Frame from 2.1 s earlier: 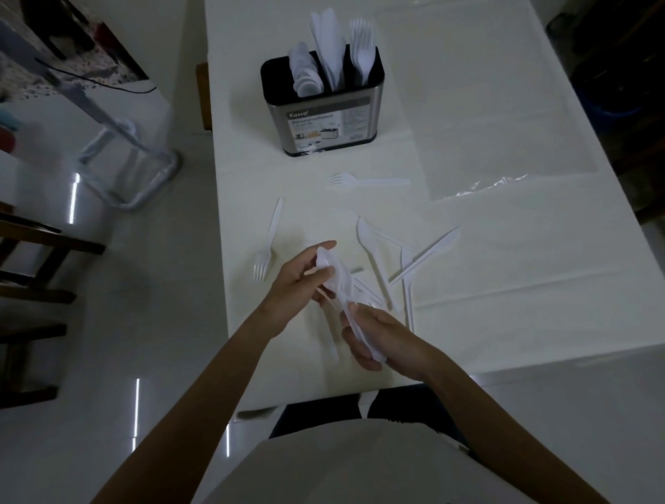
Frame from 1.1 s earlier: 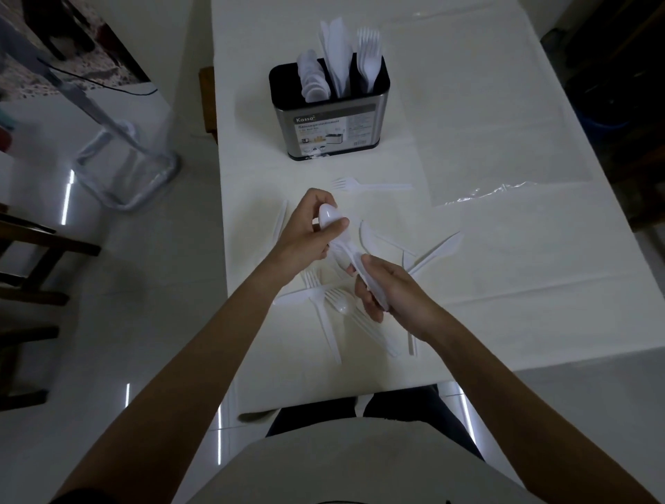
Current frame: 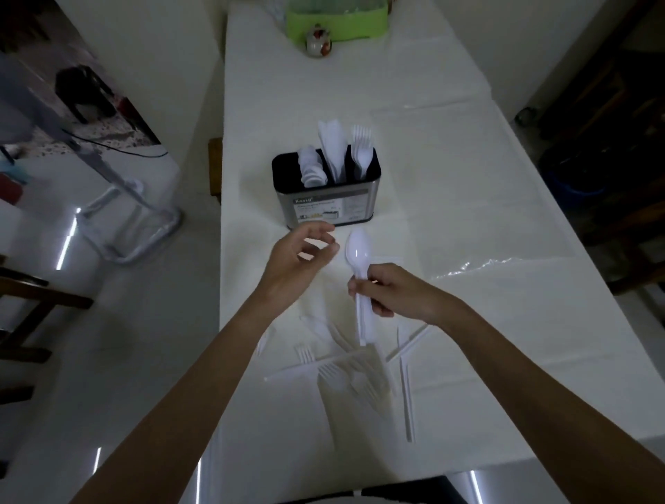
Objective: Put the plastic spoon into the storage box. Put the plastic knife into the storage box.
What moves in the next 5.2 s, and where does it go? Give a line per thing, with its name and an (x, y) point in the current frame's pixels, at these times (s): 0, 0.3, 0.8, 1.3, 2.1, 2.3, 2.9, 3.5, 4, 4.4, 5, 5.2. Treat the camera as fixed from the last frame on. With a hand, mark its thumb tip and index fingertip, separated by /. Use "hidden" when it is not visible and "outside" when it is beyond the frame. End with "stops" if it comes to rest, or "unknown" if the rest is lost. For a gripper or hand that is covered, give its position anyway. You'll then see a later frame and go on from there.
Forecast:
bunch of white plastic spoons: (361, 281) (345, 179) (322, 139) (314, 167) (308, 169) stops
white plastic knives: (367, 327) (367, 327) (367, 327) (367, 327) (367, 327) (367, 327) (365, 316) (359, 289) (367, 273) (375, 338) (423, 323) (424, 314)
white plastic knife: (330, 334) (330, 334) (330, 334) (330, 334) (330, 334) (330, 334) (331, 339) (329, 337) (325, 298) (359, 313) hidden hidden
white plastic knife: (412, 340) (412, 340) (412, 340) (412, 340) (412, 340) (412, 340) (412, 340) (412, 340) (412, 340) (412, 340) (436, 318) (431, 308)
left hand: (324, 238)/(326, 224) (271, 187)/(267, 178) (276, 173)/(279, 159) (276, 172)/(275, 163) (278, 171)/(282, 163) (267, 214)/(275, 209) (328, 308)/(304, 328) (310, 318)/(314, 326) (301, 273)/(308, 280) (342, 290)/(344, 295) (335, 334)/(342, 326) (338, 333)/(340, 326)
right hand: (352, 274)/(357, 292) (336, 179)/(338, 201) (309, 153)/(312, 154) (309, 181)/(325, 159) (304, 197)/(307, 151) (334, 213)/(343, 172) (373, 327)/(381, 329) (360, 302)/(367, 288) (371, 283)/(375, 287) (366, 319)/(357, 331) (413, 324)/(424, 339) (425, 329)/(430, 340)

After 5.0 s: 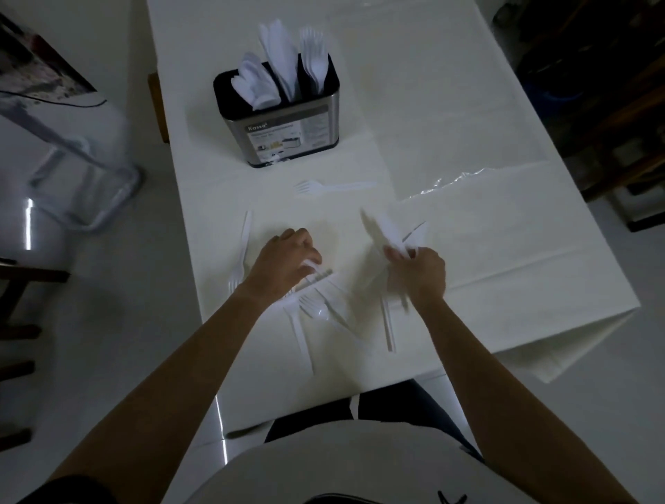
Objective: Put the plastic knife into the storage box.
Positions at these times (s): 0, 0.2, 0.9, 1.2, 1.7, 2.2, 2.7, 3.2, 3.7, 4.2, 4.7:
white plastic knives: (398, 245) (399, 237) (391, 276) (388, 266) (391, 270) (390, 263) (404, 254) (390, 246) (398, 243) (422, 255) (432, 233)
left hand: (312, 268)/(319, 260) (315, 266)/(316, 260) (272, 243)/(270, 225) (305, 260)/(306, 252) (373, 246)/(374, 246) (377, 233)/(359, 214) (388, 216)/(376, 183) (360, 200)/(357, 195) (310, 189)/(362, 186) (333, 185)/(388, 196) (318, 236)/(349, 213)
right hand: (389, 248)/(400, 262) (401, 251)/(407, 261) (395, 285)/(403, 295) (385, 275)/(389, 286) (374, 263)/(371, 283) (378, 248)/(373, 278) (371, 261)/(401, 266) (375, 257)/(387, 262) (377, 251)/(401, 254) (379, 251)/(405, 251) (407, 192)/(428, 210)

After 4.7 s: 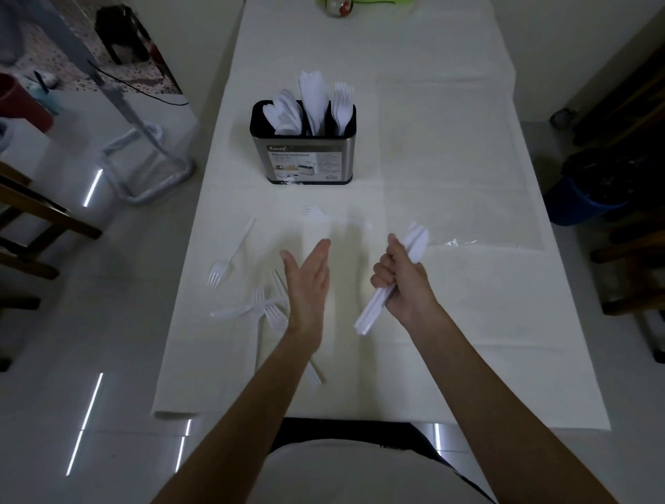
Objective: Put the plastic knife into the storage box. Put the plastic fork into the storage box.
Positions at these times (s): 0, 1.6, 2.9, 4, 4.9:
white plastic knives: (393, 279) (354, 52) hidden (319, 106) (319, 106)
white plastic forks: (337, 218) (337, 218) (337, 218) (345, 221) (331, 266)
white plastic fork: (231, 254) (231, 254) (231, 254) (233, 258) (306, 260)
left hand: (288, 250)/(329, 241) (223, 92)/(234, 92) (251, 123)/(263, 118) (228, 262)/(238, 272) (301, 253)/(311, 240)
right hand: (384, 236)/(396, 256) (346, 14)/(344, 45) (287, 85)/(299, 57) (348, 229)/(346, 231) (331, 268)/(325, 285)

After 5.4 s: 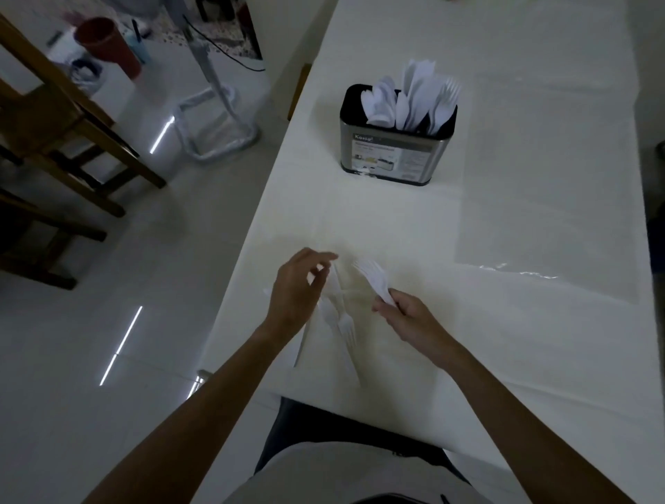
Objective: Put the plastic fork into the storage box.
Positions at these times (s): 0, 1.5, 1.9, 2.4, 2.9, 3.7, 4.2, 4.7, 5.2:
white plastic forks: (382, 288) (411, 293) (407, 308) (399, 317) (397, 314) (413, 327) (417, 332) (415, 331) (399, 299)
white plastic fork: (299, 345) (299, 345) (299, 345) (299, 345) (310, 298) (360, 330) (400, 312) hidden hidden
white plastic fork: (341, 341) (351, 314) (376, 307) hidden hidden hidden hidden hidden hidden
white plastic fork: (343, 310) (425, 287) (418, 293) hidden hidden hidden hidden hidden hidden
left hand: (327, 267)/(333, 255) (358, 301)/(354, 287) (379, 293)/(377, 283) (386, 285)/(387, 278) (325, 301)/(314, 299) (371, 326)/(364, 330) (404, 298)/(399, 285) (415, 294)/(423, 263) (403, 257)/(400, 255)
right hand: (377, 303)/(377, 315) (407, 302)/(404, 305) (397, 306)/(388, 314) (394, 307)/(374, 317) (386, 314)/(391, 336) (402, 324)/(395, 340) (410, 331)/(397, 345) (418, 320)/(396, 344) (405, 286)/(381, 311)

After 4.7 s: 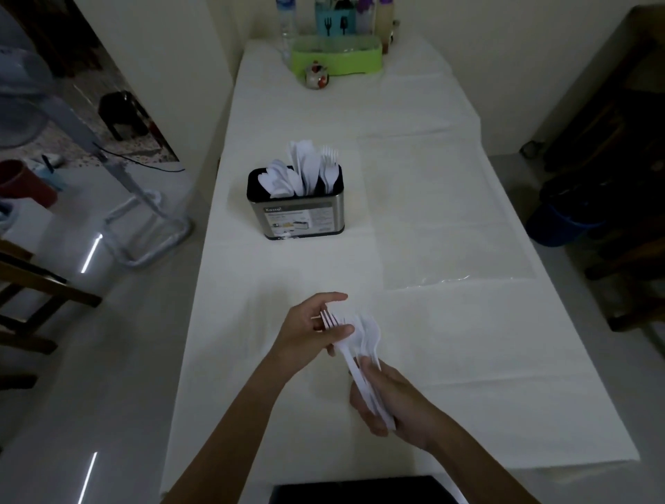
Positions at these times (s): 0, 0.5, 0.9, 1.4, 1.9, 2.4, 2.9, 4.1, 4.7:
white plastic knife: (250, 364) (250, 364) (250, 364) (250, 364) (250, 364) (250, 364) (250, 364) (294, 328) (294, 307)
white plastic forks: (362, 364) (337, 338) (295, 312) (291, 309) (305, 267) (365, 144) (331, 176) stops
left hand: (350, 330)/(348, 299) (329, 300)/(324, 299) (302, 285)/(300, 274) (305, 274)/(308, 265) (316, 233)/(315, 218) (239, 167)/(243, 165) (249, 178)/(258, 172) (255, 192)/(259, 186) (254, 192)/(258, 187)
right hand: (358, 353)/(345, 382) (337, 325)/(322, 356) (287, 308)/(288, 341) (275, 311)/(265, 323) (287, 276)/(291, 283) (338, 148)/(339, 154) (320, 188)/(336, 191) (297, 344)/(302, 325) (306, 312)/(302, 305)

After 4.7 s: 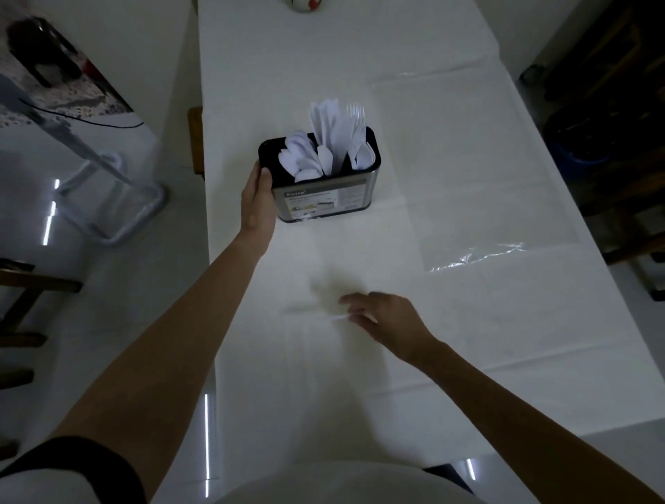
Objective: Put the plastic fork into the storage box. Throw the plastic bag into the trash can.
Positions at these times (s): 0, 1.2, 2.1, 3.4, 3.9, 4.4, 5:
white plastic knife: (345, 315) (342, 147) hidden hidden hidden hidden hidden
clear plastic bag: (465, 161) (465, 161) (465, 161) (473, 199) (473, 307) (489, 343) (505, 305)
left hand: (266, 171)/(267, 162) (266, 172)/(266, 159) (391, 260)/(366, 227) (414, 252)/(412, 257) (387, 352)/(393, 365) (379, 392)/(389, 373) (413, 310)/(420, 317)
right hand: (350, 311)/(343, 302) (338, 153)/(354, 162) (452, 248)/(472, 218) (552, 240)/(556, 238) (591, 386)/(569, 367) (587, 436)/(571, 422) (619, 323)/(628, 317)

